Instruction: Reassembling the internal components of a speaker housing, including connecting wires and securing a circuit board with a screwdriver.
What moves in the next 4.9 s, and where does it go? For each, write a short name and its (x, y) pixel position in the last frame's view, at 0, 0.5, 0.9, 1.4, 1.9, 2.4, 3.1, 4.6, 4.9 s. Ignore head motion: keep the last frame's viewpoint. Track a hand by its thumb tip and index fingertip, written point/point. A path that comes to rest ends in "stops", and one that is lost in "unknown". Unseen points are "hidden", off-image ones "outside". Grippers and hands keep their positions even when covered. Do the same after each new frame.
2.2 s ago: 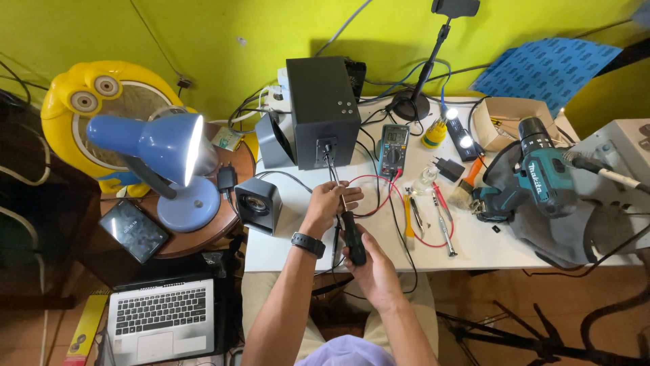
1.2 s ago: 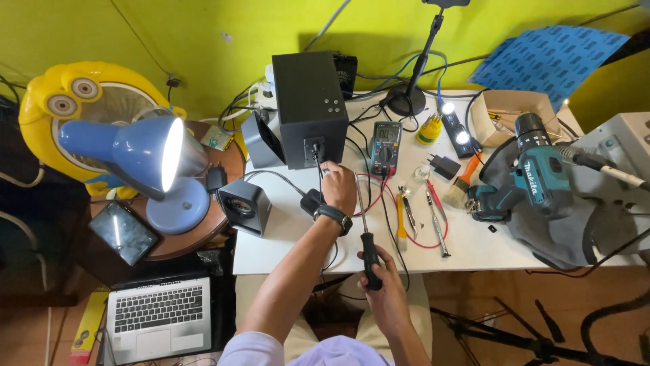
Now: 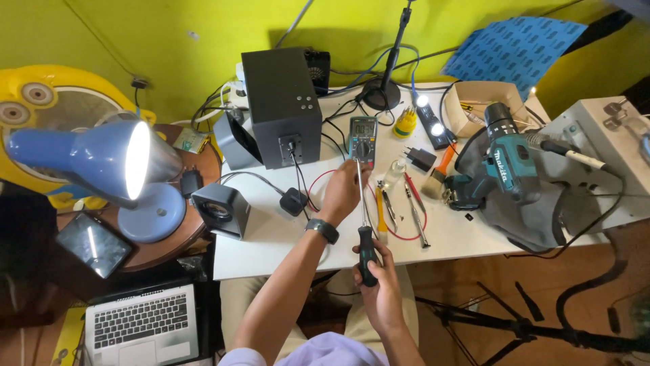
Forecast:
green and black handled screwdriver: (366, 237) (303, 233) (295, 231) (293, 223) stops
left hand: (367, 170)/(368, 171) (286, 180)/(284, 172) (274, 174)/(280, 167) (278, 174)/(275, 162) (277, 174)/(274, 160) (280, 176)/(276, 161) (279, 175)/(275, 159) (290, 175)/(278, 162) (290, 174)/(287, 180)
right hand: (368, 263)/(370, 242) (309, 251)/(307, 233) (303, 252)/(299, 235) (300, 243)/(296, 226) (298, 243)/(292, 227) (303, 228)/(290, 239) (309, 242)/(293, 242) (294, 249)/(294, 245) (293, 247)/(292, 242)

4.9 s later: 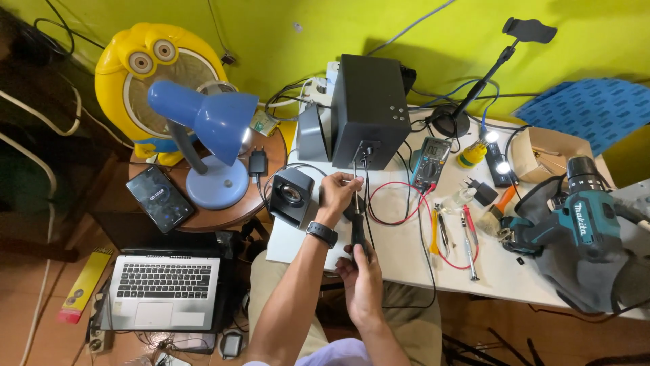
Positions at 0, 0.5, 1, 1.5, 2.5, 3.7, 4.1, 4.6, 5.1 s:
green and black handled screwdriver: (359, 224) (353, 226) (359, 226) (358, 228) (364, 227) (359, 224) (360, 227) (371, 241) (418, 236)
left hand: (362, 177)/(356, 181) (349, 177)/(348, 173) (361, 183)/(362, 190) (363, 182)/(358, 180) (364, 184)/(365, 189) (358, 162)/(358, 168) (354, 162)/(362, 171) (362, 163)/(358, 166) (414, 181)/(413, 182)
right hand: (359, 247)/(355, 242) (364, 246)/(348, 240) (373, 245)/(360, 236) (364, 245)/(355, 243) (381, 244)/(362, 242) (366, 245)/(364, 234) (370, 245)/(360, 230) (375, 265)/(373, 244) (411, 263)/(417, 240)

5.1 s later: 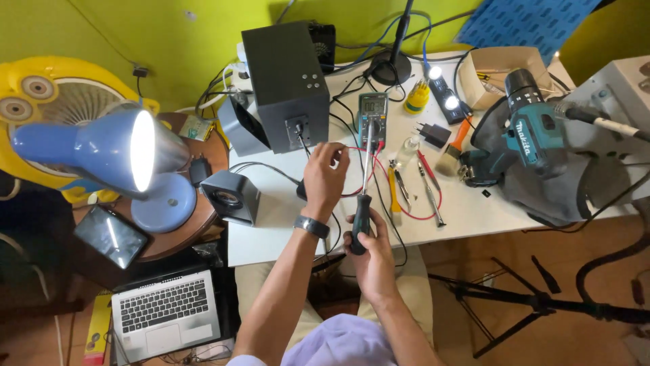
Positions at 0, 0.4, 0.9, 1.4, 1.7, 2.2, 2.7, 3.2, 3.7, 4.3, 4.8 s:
green and black handled screwdriver: (364, 205) (423, 212) (426, 189) (416, 196) stops
left hand: (345, 150)/(345, 152) (394, 164)/(393, 164) (314, 151)/(296, 147) (302, 144)/(299, 149) (296, 151)/(283, 140) (294, 151)/(281, 139) (295, 156)/(287, 146) (299, 158)/(291, 146) (299, 159)/(291, 147) (303, 160)/(298, 145) (306, 161)/(293, 148)
right hand: (359, 237)/(364, 210) (417, 242)/(427, 221) (423, 215)/(431, 194) (334, 192)/(338, 178) (309, 149)/(309, 132) (312, 154)/(310, 134) (310, 159)/(309, 141) (315, 160)/(310, 142) (317, 161)/(314, 141) (315, 157)/(313, 145) (311, 153)/(306, 152)

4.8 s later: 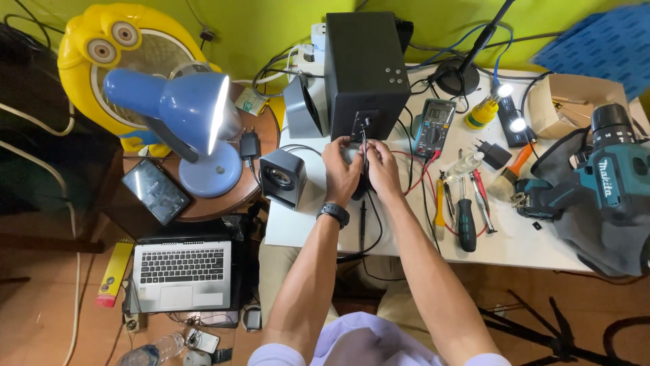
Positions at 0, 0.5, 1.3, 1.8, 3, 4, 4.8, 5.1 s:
circuit board with black connector panel: (365, 126) (368, 130) (363, 132) (362, 134) (364, 140) (366, 147) (371, 151) (372, 154)
left hand: (359, 153)/(349, 137) (355, 151)/(353, 136) (348, 146)/(349, 144) (344, 147)/(347, 154) (350, 142)/(348, 156) (350, 155)/(345, 136) (350, 130)/(351, 136) (353, 132)/(353, 138)
right hand: (366, 145)/(360, 144) (367, 155)/(365, 152) (363, 151)/(371, 130) (370, 147)/(376, 134) (366, 152)/(374, 141) (362, 164)/(379, 152) (377, 165)/(389, 148) (371, 172)/(382, 148)

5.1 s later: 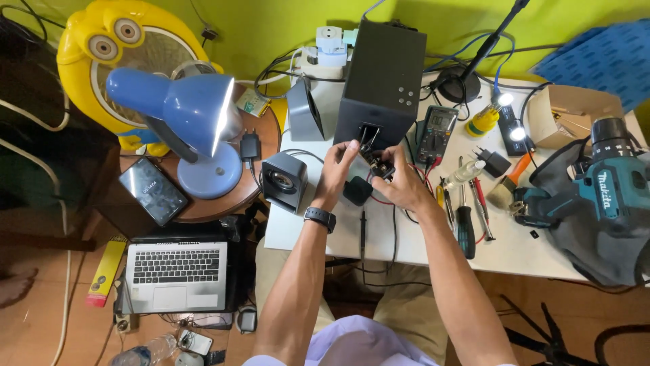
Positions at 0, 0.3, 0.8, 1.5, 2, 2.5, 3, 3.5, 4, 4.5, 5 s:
left hand: (357, 141)/(356, 146) (352, 146)/(351, 144) (347, 153)/(346, 137) (344, 153)/(346, 139) (348, 159)/(349, 140) (349, 155)/(351, 140) (344, 160)/(350, 141) (347, 153)/(349, 139) (345, 156)/(327, 137) (334, 146)/(328, 138) (320, 131)/(350, 140)
right hand: (373, 180)/(385, 157) (361, 190)/(376, 165) (351, 192)/(377, 152) (354, 189)/(381, 153) (367, 192)/(378, 153) (363, 189)/(374, 156) (365, 185)/(389, 156) (363, 184)/(384, 156) (361, 185)/(382, 156) (363, 184)/(380, 159) (372, 182)/(385, 161)

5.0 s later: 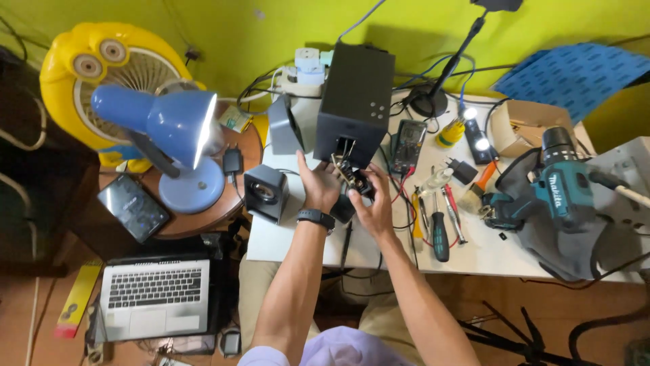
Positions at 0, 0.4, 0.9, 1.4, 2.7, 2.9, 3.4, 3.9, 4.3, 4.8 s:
circuit board with black connector panel: (351, 177) (362, 177) (363, 179) (363, 177) (357, 180) (355, 180) (350, 178) (352, 178) (349, 182) (362, 164)
left hand: (299, 144)/(328, 153) (305, 139)/(336, 140) (315, 142)/(341, 138) (317, 137)/(340, 138) (325, 165)/(316, 155) (334, 167)/(320, 159) (326, 171)/(327, 155) (320, 167)/(315, 154) (329, 179)/(312, 153) (340, 166)/(314, 139)
right hand: (349, 190)/(361, 171) (357, 190)/(368, 172) (360, 190)/(371, 171) (361, 188)/(370, 172) (351, 196)/(369, 168) (346, 196)/(364, 170) (342, 194)/(366, 165) (342, 194)/(370, 163) (362, 180)/(378, 158) (376, 163)/(386, 140)

